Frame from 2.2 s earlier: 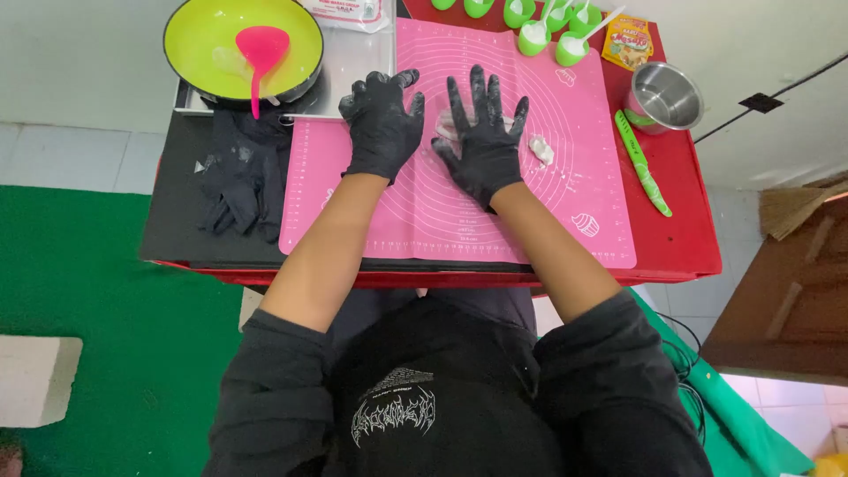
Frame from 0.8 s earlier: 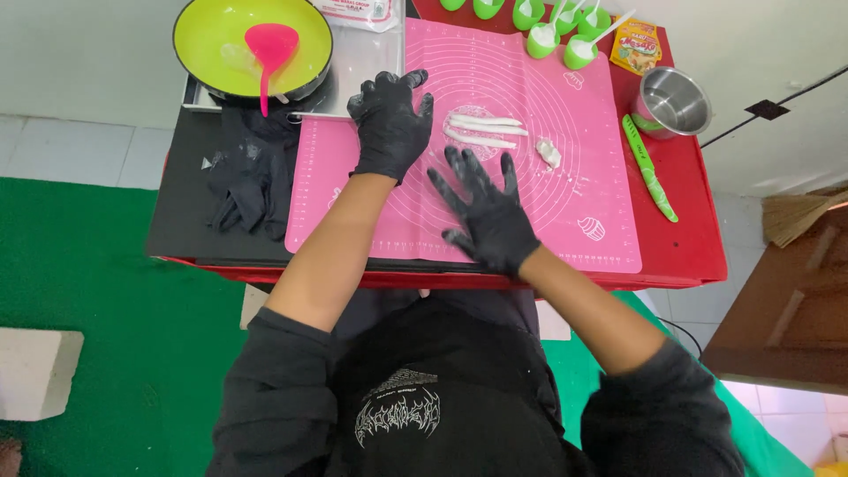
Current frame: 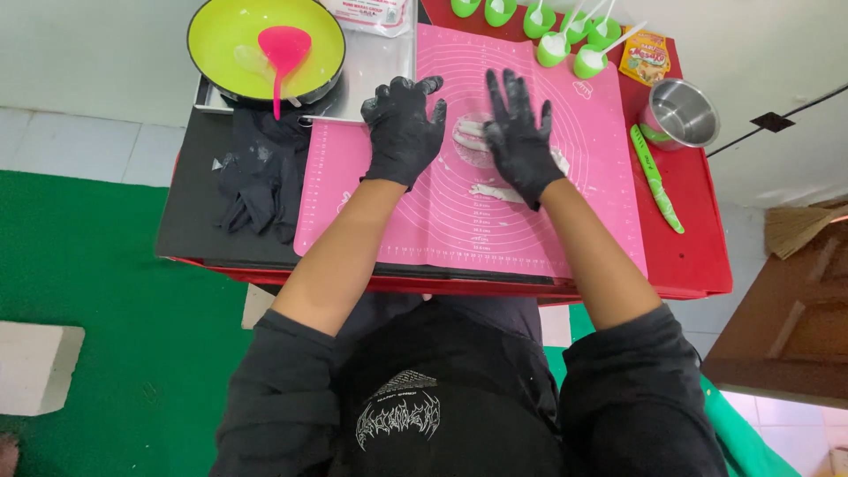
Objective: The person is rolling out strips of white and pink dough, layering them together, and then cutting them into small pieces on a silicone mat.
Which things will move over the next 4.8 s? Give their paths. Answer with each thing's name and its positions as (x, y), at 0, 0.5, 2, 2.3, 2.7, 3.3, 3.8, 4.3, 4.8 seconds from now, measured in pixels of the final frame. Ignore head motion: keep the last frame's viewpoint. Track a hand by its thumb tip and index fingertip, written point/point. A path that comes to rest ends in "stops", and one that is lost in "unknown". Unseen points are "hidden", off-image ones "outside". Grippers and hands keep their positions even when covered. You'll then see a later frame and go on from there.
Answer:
left hand: (440, 100)/(438, 83) (483, 187)/(478, 182) (490, 180)/(482, 176) (490, 171)/(487, 168) (500, 190)/(493, 180) (493, 188)/(491, 178) (484, 183)/(476, 178) (485, 162)/(475, 161) (463, 103)/(443, 106)
right hand: (486, 120)/(491, 74) (524, 211)/(521, 181) (501, 198)/(502, 187) (512, 186)/(511, 172) (496, 192)/(500, 176) (506, 185)/(505, 172) (495, 197)/(499, 178) (526, 158)/(521, 155) (451, 176)/(451, 124)

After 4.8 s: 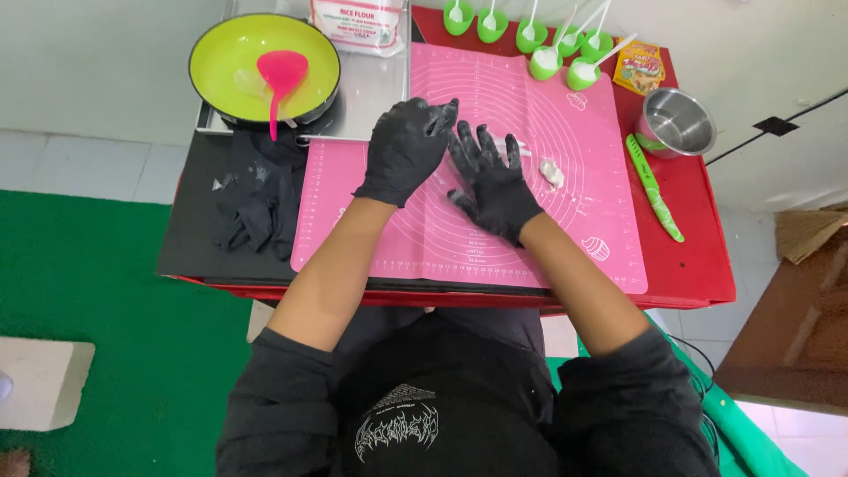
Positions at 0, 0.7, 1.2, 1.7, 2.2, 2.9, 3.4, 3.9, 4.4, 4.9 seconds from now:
white dough strip: hidden hidden hidden hidden hidden hidden hidden (489, 202) (481, 202) (471, 213)
left hand: (456, 120)/(437, 124) (450, 111)/(441, 128) (444, 116)/(433, 126) (454, 112)/(439, 140) (450, 110)/(440, 132) stops
right hand: (448, 191)/(447, 140) (438, 191)/(446, 135) (444, 163)/(455, 106) (461, 231)/(445, 187) (433, 204)/(447, 148) (435, 233)/(443, 174) (435, 206)/(448, 151) (468, 127)/(489, 83) (477, 159)/(489, 119) (464, 171)/(483, 119)

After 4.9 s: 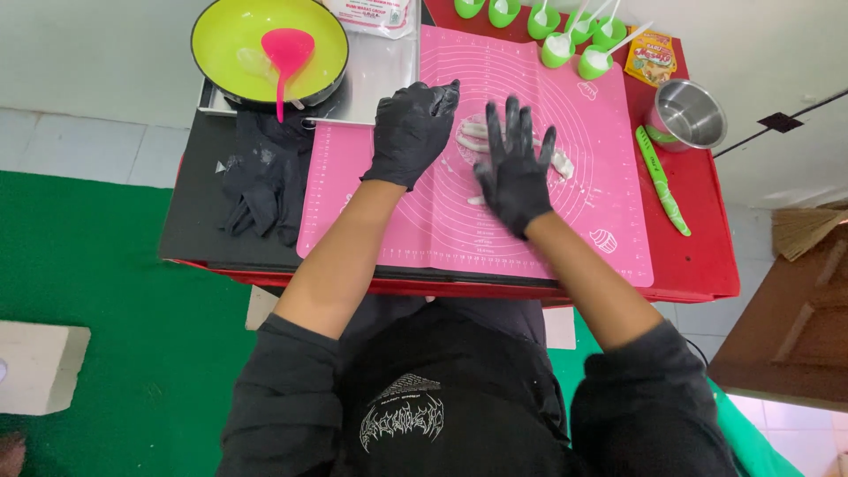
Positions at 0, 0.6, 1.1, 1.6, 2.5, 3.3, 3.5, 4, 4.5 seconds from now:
white dough strip: (478, 201) (477, 220) (469, 187) (497, 221) hidden (489, 178) hidden hidden hidden
left hand: (455, 92)/(444, 112) (457, 95)/(450, 108) (450, 97)/(442, 119) (456, 95)/(445, 112) (438, 72)/(432, 40) (416, 59)/(372, 20) (415, 60)/(371, 22) (416, 66)/(373, 29) (419, 68)/(375, 27)
right hand: (472, 158)/(492, 105) (465, 227)/(463, 168) (461, 147)/(467, 95) (529, 183)/(524, 124) (441, 198)/(449, 144) (469, 100)/(486, 54) (441, 156)/(452, 106) (458, 94)/(484, 45) (447, 129)/(462, 78)

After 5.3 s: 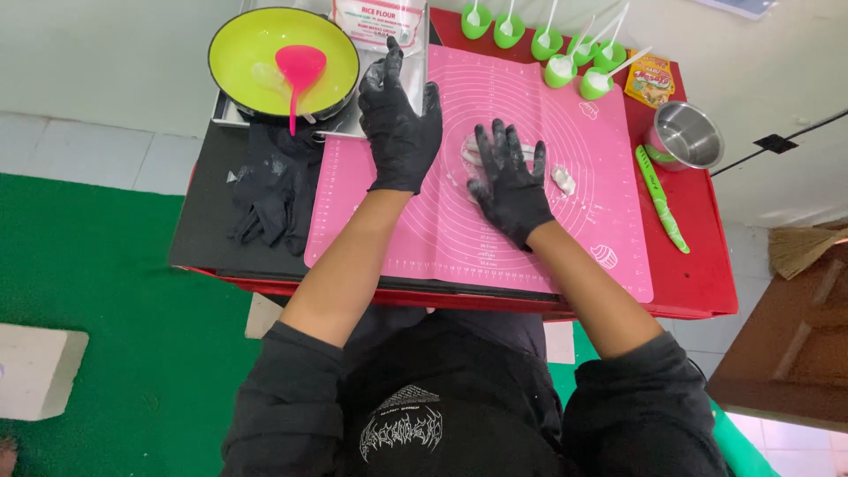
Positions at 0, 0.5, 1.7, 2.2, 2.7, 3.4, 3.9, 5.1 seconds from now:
white dough strip: hidden (478, 204) hidden (534, 228) (502, 198) (479, 205) (503, 185) (503, 185)
right hand: (471, 179)/(480, 132) (471, 163)/(483, 112) (442, 150)/(450, 98) (435, 231)/(431, 170) (510, 106)/(516, 61) (477, 178)/(488, 126) (529, 119)/(546, 60) (629, 121)/(621, 77)

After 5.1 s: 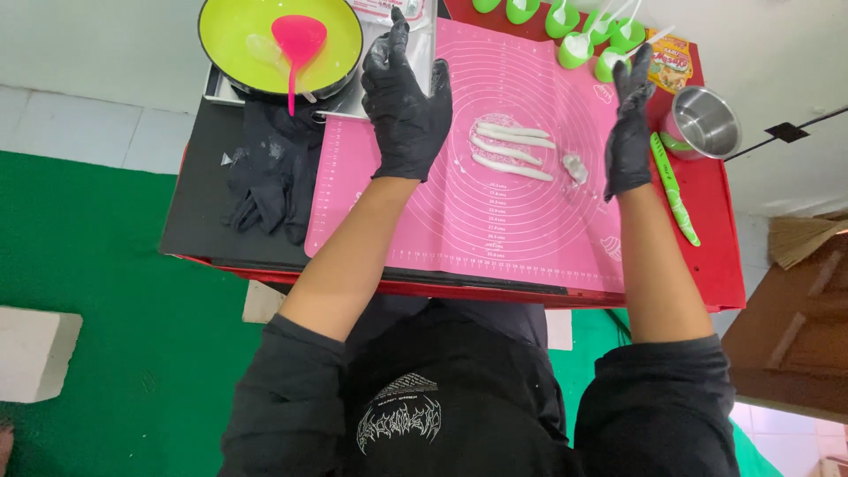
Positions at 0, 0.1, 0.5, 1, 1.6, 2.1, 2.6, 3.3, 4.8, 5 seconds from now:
small white dough lump: (574, 167) (574, 167) (575, 170) (577, 172) (580, 167) (572, 165) (599, 194) (640, 162) (443, 91) (426, 98)
left hand: (439, 63)/(395, 19) (437, 61)/(394, 19) (433, 63)/(397, 18) (432, 70)/(400, 25) (425, 74)/(393, 28) (427, 73)/(392, 26) (423, 73)/(388, 26) (424, 71)/(390, 27) (460, 81)/(460, 69) (426, 76)/(432, 39)
right hand: (644, 107)/(637, 59) (627, 108)/(622, 72) (578, 192)/(568, 153) (568, 185)/(566, 154) (563, 181)/(565, 148) (559, 167)/(561, 152) (579, 197)/(582, 182) (681, 132)/(635, 131) (555, 99)/(465, 86) (570, 95)/(489, 78)

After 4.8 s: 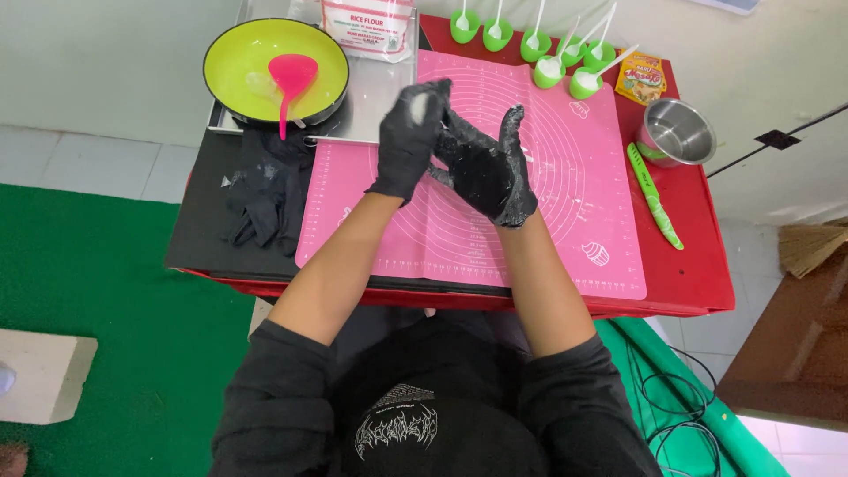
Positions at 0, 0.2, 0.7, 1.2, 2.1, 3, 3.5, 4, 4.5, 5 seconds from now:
small white dough lump: (419, 107) (405, 115) (397, 131) (440, 136) (425, 125) (440, 123) (436, 131) (427, 128) (426, 127) (435, 131)
left hand: (435, 99)/(436, 88) (405, 96)/(411, 64) (368, 79)/(393, 115) (444, 129)/(442, 120) (421, 86)/(449, 97) (437, 100)/(450, 94) (437, 99)/(457, 89) (404, 86)/(449, 94) (388, 86)/(446, 91) (415, 95)/(456, 91)
right hand: (520, 109)/(438, 102) (536, 105)/(462, 94) (520, 106)/(468, 87) (432, 153)/(443, 120) (442, 139)/(453, 99) (486, 124)/(475, 100) (662, 122)/(668, 92) (664, 152)/(666, 144) (714, 140)/(678, 108) (516, 143)/(488, 108)

